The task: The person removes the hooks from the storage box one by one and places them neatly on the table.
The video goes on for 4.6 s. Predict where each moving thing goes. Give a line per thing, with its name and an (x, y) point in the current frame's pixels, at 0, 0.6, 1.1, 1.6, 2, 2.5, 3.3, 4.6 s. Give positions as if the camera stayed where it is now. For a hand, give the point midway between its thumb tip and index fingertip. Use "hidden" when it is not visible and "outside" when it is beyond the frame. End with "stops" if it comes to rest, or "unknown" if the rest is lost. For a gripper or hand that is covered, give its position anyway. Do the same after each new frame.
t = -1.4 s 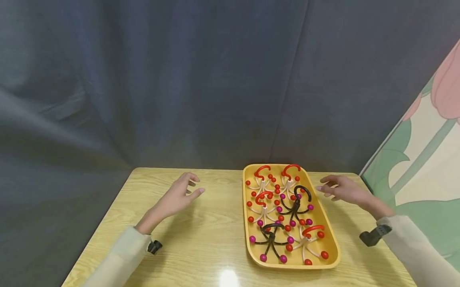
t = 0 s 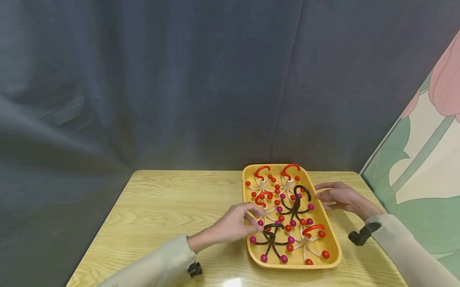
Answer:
black claw hook with magenta ball tips: (272, 238) (272, 238) (272, 239) (271, 238) (272, 238) (270, 231) (246, 211) (215, 191)
left hand: (269, 225) (273, 229) (274, 229) (273, 229) (274, 227) (271, 218) (244, 195) (213, 178)

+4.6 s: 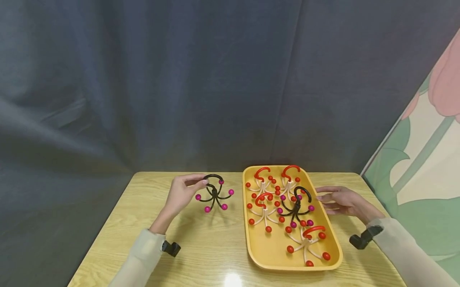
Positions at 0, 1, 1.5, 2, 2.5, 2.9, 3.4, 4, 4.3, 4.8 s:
black claw hook with magenta ball tips: (215, 192) (219, 189) stops
left hand: (213, 179) (219, 176) (221, 174) (221, 173) (221, 174) (222, 171) (231, 174) (260, 185) (276, 191) (304, 207)

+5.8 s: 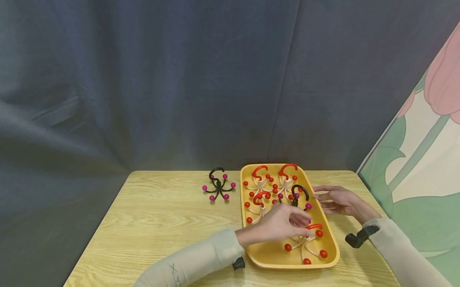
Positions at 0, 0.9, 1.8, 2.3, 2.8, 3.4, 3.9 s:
white and red claw hook: (303, 240) (303, 239) (303, 239) (302, 239) (304, 235) (290, 229) (271, 219)
left hand: (318, 228) (315, 234) (313, 231) (312, 231) (309, 224) (292, 212) (272, 203)

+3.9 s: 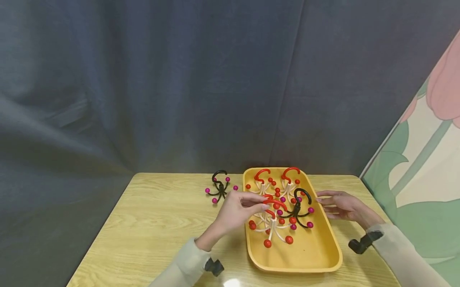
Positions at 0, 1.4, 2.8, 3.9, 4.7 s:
white and red claw hook: (273, 222) (222, 196) (191, 186) stops
left hand: (274, 205) (218, 181) (186, 172) stops

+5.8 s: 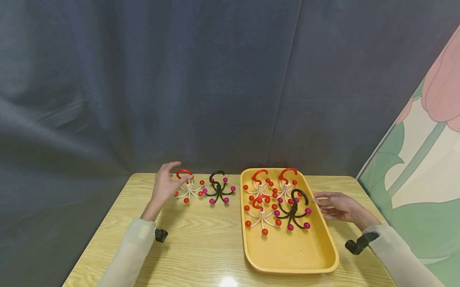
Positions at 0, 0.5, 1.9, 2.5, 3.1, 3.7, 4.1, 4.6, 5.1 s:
left hand: (191, 170) (202, 168) (248, 186) (258, 194) (261, 198) (264, 199) stops

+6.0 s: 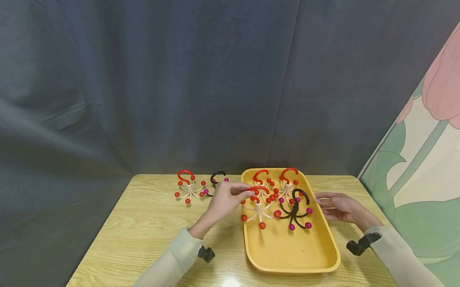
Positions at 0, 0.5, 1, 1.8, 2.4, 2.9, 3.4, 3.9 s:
white and red claw hook: (258, 206) (247, 203) (230, 203) (219, 208) stops
left hand: (259, 191) (247, 187) (227, 187) (218, 193) stops

